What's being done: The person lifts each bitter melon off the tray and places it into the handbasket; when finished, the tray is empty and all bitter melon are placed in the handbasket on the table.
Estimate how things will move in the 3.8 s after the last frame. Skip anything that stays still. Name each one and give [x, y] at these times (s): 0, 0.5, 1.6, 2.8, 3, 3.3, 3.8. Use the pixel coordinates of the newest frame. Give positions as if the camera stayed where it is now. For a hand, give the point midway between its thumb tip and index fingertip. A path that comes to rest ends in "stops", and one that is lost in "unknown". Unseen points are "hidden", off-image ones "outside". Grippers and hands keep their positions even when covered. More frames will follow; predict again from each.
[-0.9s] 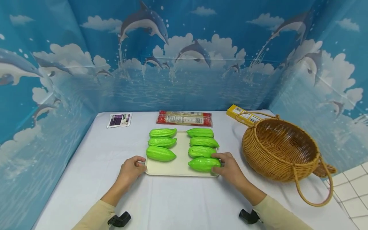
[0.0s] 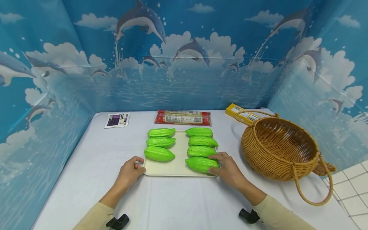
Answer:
green bitter melon: [202, 165] [210, 156] [274, 127] [270, 150] hidden hidden hidden
right hand: [214, 163] [222, 157] [279, 123] [266, 142] [264, 144] stops

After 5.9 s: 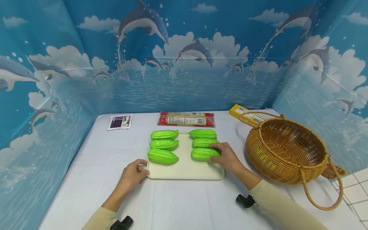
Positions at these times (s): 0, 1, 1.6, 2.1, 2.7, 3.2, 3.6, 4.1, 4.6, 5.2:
green bitter melon: [206, 155] [208, 153] [228, 139] [252, 129] [282, 120] [287, 133] [284, 141] [276, 147] [277, 153] [278, 152]
right hand: [215, 152] [216, 152] [237, 140] [259, 124] [286, 112] [288, 126] [281, 134] [276, 138] [281, 145] [290, 116]

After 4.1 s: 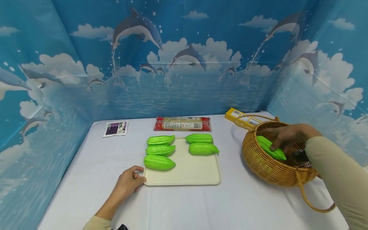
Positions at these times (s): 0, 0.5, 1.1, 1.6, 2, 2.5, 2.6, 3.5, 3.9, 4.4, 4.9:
green bitter melon: [204, 149] [204, 149] [204, 149] [204, 149] [204, 149] [203, 148] [203, 148] [202, 148] [202, 148] [199, 146] [201, 141]
right hand: [271, 140] [276, 147] [283, 118] [230, 144] [213, 143] [209, 146] [209, 146] [208, 147] [207, 147] [205, 146] [209, 141]

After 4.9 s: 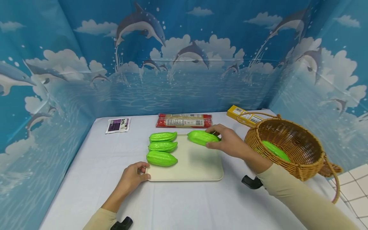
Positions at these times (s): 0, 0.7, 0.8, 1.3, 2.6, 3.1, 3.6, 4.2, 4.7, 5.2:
green bitter melon: [204, 139] [238, 122] [244, 120] [266, 112] [288, 135] [279, 145] [273, 149] [274, 148] [273, 149] [278, 151]
right hand: [211, 138] [243, 119] [248, 115] [270, 106] [287, 127] [279, 135] [272, 140] [271, 139] [270, 143] [274, 136]

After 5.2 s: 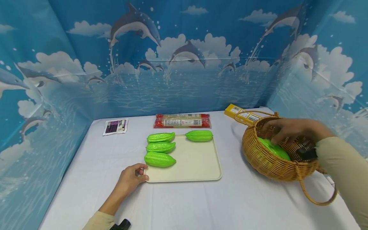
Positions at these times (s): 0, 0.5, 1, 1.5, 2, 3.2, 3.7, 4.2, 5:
green bitter melon: [200, 136] [200, 136] [200, 136] [200, 136] [198, 136] [207, 135] [242, 128] [276, 125] [275, 139]
right hand: [271, 134] [264, 113] [222, 120] [207, 125] [203, 133] [213, 132] [244, 123] [275, 115] [276, 130]

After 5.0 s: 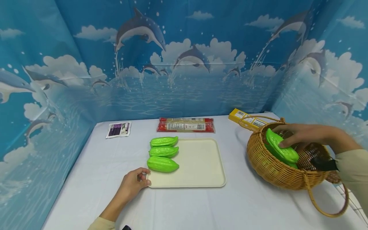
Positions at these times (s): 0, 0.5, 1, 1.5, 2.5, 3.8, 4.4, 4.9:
green bitter melon: [282, 146] [276, 154] [277, 156] stops
right hand: [282, 136] [272, 143] [271, 144] [279, 117] [224, 133] [177, 161] [173, 163] [170, 163]

